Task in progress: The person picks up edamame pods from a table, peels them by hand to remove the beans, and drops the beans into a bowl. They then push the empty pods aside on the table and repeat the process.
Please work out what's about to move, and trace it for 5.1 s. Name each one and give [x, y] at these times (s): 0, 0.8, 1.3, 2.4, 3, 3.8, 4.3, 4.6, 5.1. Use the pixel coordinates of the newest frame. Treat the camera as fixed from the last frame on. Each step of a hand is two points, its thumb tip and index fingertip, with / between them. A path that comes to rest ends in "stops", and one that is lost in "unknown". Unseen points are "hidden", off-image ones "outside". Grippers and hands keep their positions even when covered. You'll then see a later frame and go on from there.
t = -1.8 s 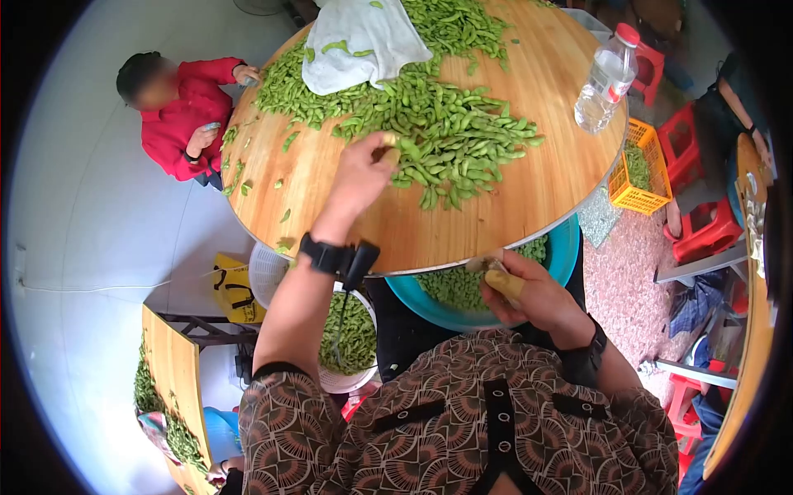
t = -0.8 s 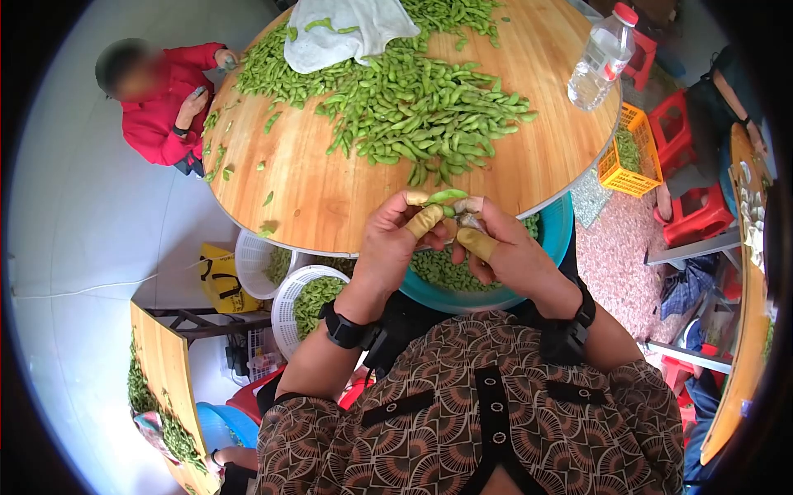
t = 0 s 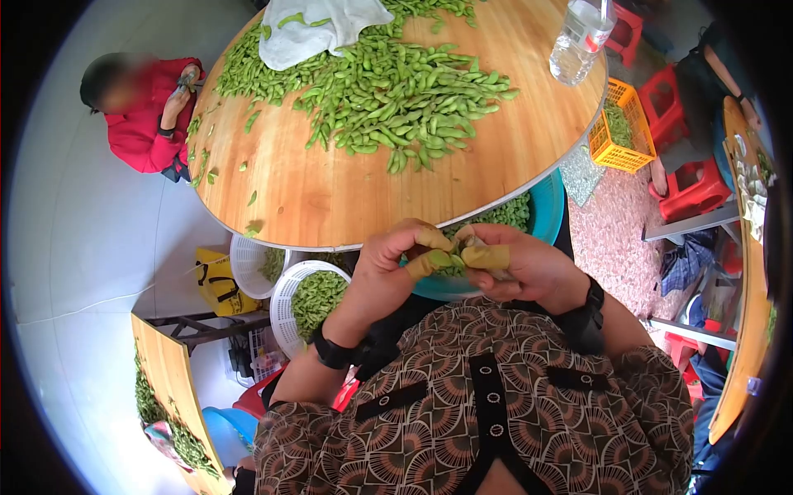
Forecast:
small metal peeling blade: [475, 245] [501, 215] [487, 216] [494, 262] [494, 255] [473, 228] [481, 205] [474, 208] [483, 220]
green edamame pod: [449, 260] [466, 236] [468, 243] [455, 237] [453, 227] [440, 211] [457, 213] [461, 230] [463, 232]
left hand: [445, 262]/[448, 253] [447, 234]/[455, 220] [457, 253]/[456, 241] [435, 238]/[455, 223] [435, 227]/[450, 226] [428, 212]/[434, 216] [447, 216]/[444, 213] [456, 229]/[452, 219] [453, 225]/[446, 206]
right hand: [469, 253]/[455, 257] [487, 228]/[479, 219] [479, 233]/[470, 225] [481, 236]/[454, 234] [479, 231]/[455, 232] [460, 221]/[445, 225] [462, 219]/[471, 207] [467, 227]/[468, 221] [464, 244]/[468, 235]

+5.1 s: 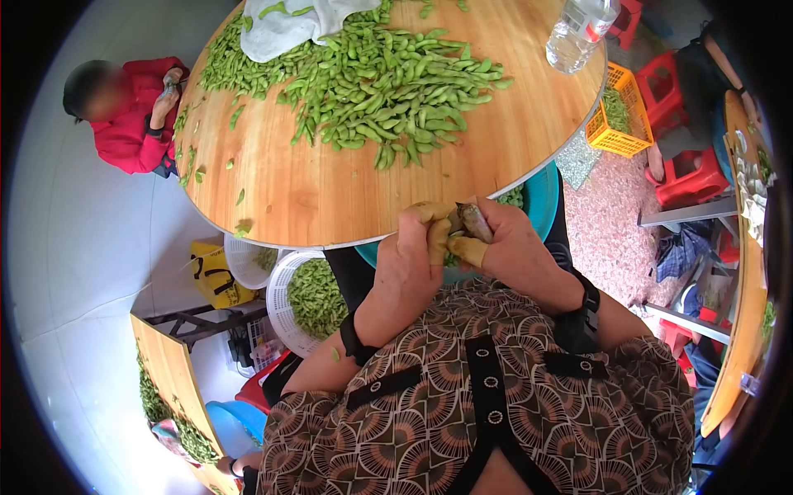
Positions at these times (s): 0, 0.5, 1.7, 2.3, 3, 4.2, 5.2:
small metal peeling blade: [473, 222] [495, 223] [489, 202] [464, 178] [461, 200] [476, 206] [465, 222]
green edamame pod: hidden hidden hidden hidden [435, 199] [461, 210] [417, 214]
left hand: [442, 227]/[435, 209] [381, 287]/[379, 278] [326, 294]/[315, 282] [380, 127]/[379, 115] [419, 212]/[419, 200] [445, 229]/[452, 211] [431, 217]/[433, 210]
right hand: [453, 247]/[458, 237] [486, 241]/[478, 237] [479, 182]/[466, 194] [458, 186]/[446, 183] [463, 217]/[448, 188] [462, 224]/[465, 207] [470, 234]/[450, 218]

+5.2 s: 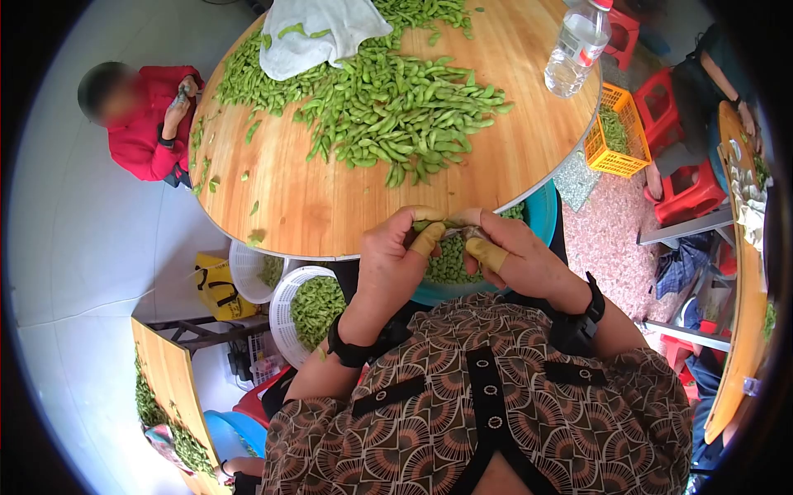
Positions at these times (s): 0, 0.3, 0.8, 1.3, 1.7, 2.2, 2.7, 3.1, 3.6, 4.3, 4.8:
small metal peeling blade: [470, 233] [468, 230] [464, 232] [470, 230] [468, 245] [472, 235] [445, 206] [452, 213] [460, 230] [457, 239] [471, 254]
green edamame pod: [426, 225] [432, 227] [450, 234] [448, 235] hidden hidden hidden hidden hidden hidden hidden
green edamame pod: hidden hidden hidden hidden hidden hidden [422, 197] [433, 208] [439, 225] [438, 236] [449, 260]
left hand: [439, 228]/[441, 222] [443, 230]/[444, 224] [435, 245]/[438, 233] [437, 245]/[436, 234] [390, 263]/[387, 252] [386, 174]/[383, 170] [416, 208]/[424, 188] [424, 214]/[434, 191] [430, 232]/[441, 222] [426, 243]/[422, 233] [435, 270]/[438, 263]
right hand: [474, 244]/[456, 230] [469, 240]/[460, 224] [471, 242]/[467, 222] [452, 244]/[448, 239] [464, 259]/[460, 251] [469, 242]/[459, 244] [442, 214]/[427, 207] [449, 223]/[431, 211] [454, 234]/[440, 231] [459, 254]/[449, 234] [470, 266]/[451, 269]

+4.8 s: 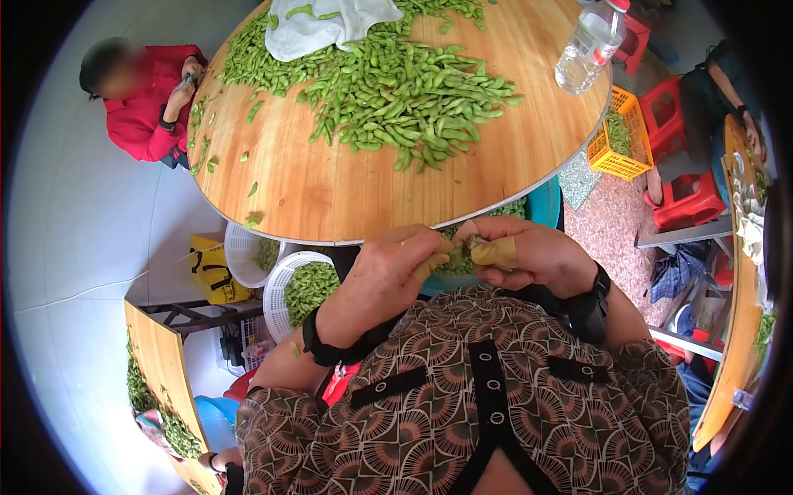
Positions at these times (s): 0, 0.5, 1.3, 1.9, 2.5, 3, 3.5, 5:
small metal peeling blade: [477, 244] [475, 234] [484, 229] [467, 209] [471, 208] [476, 224] [477, 215] [431, 177]
green edamame pod: [455, 249] [455, 232] hidden hidden hidden hidden hidden hidden
green edamame pod: hidden hidden hidden hidden [449, 204] [457, 228] [460, 218] hidden
left hand: [440, 259]/[443, 251] [438, 252]/[449, 236] [401, 165]/[402, 151] [403, 159]/[411, 151] [436, 210]/[431, 203] [446, 247]/[447, 238] [444, 234]/[444, 224] [387, 176]/[391, 158]
right hand: [475, 256]/[456, 258] [462, 246]/[448, 241] [481, 239]/[472, 238] [465, 215]/[459, 225] [471, 220]/[459, 203] [471, 232]/[461, 236] [463, 226]/[467, 222] [429, 186]/[414, 180]

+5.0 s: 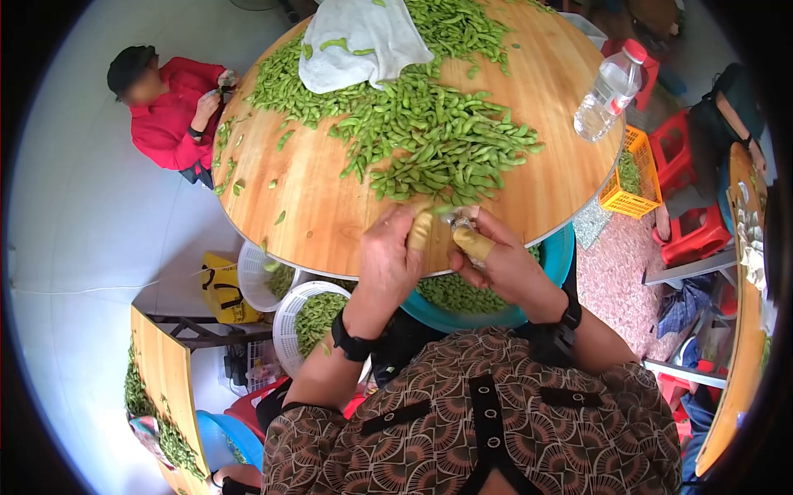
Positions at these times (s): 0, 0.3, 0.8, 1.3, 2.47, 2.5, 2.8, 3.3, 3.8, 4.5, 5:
small metal peeling blade: [462, 223] [473, 228] [507, 289] [504, 288] [500, 268] [502, 268] [494, 238] [489, 238] [505, 282] [502, 283] [504, 260]
green edamame pod: [440, 210] [454, 220] [476, 262] [477, 258] hidden hidden hidden hidden hidden hidden hidden
green edamame pod: hidden hidden hidden hidden hidden hidden [439, 181] [468, 231] [476, 253] [480, 254] [486, 269]
left hand: [421, 220]/[426, 203] [438, 237]/[446, 214] [461, 268]/[473, 256] [463, 257]/[465, 254] [413, 155]/[410, 149] [415, 157]/[412, 150] [424, 186]/[422, 178] [456, 245]/[466, 220] [466, 263]/[479, 250] [465, 256]/[464, 251] [477, 278]/[485, 263]
right hand: [460, 231]/[446, 225] [473, 239]/[457, 221] [493, 269]/[481, 268] [490, 275]/[478, 269] [497, 278]/[490, 279] [500, 277]/[491, 277] [493, 246]/[480, 246] [486, 246]/[471, 234] [494, 260]/[478, 258] [492, 263]/[478, 258] [487, 271]/[498, 251]

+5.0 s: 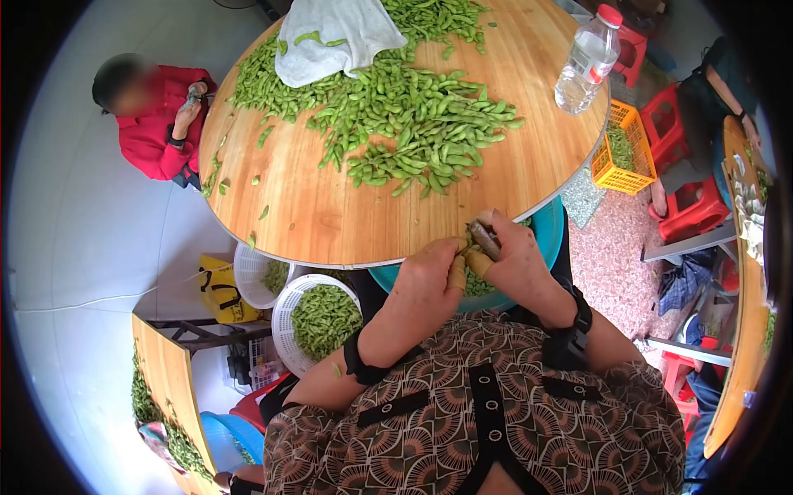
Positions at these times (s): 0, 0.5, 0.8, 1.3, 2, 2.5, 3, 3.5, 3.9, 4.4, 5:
small metal peeling blade: [484, 239] [474, 254] [493, 259] [490, 224] [469, 250] [475, 242] [479, 243] [478, 249] [477, 254] [487, 264] [474, 257]
green edamame pod: [465, 249] [453, 283] hidden hidden hidden hidden hidden hidden hidden hidden hidden
green edamame pod: hidden hidden hidden [433, 208] [439, 251] [463, 241] [444, 230] [459, 252] [461, 253] [463, 260] hidden
left hand: [456, 259]/[463, 243] [437, 283]/[448, 276] [362, 252]/[361, 242] [436, 219]/[439, 206] [434, 257]/[435, 251] [448, 252]/[454, 241] [442, 240]/[450, 225] [452, 265]/[442, 263] [446, 274]/[446, 266] [440, 270]/[450, 260] [436, 277]/[440, 268]
right hand: [467, 251]/[477, 229] [463, 274]/[459, 274] [482, 272]/[479, 272] [489, 233]/[473, 226] [463, 261]/[457, 257] [467, 246]/[458, 248] [477, 252]/[470, 247] [479, 267]/[468, 243] [476, 262]/[465, 248] [476, 254]/[463, 262] [461, 270]/[464, 266]

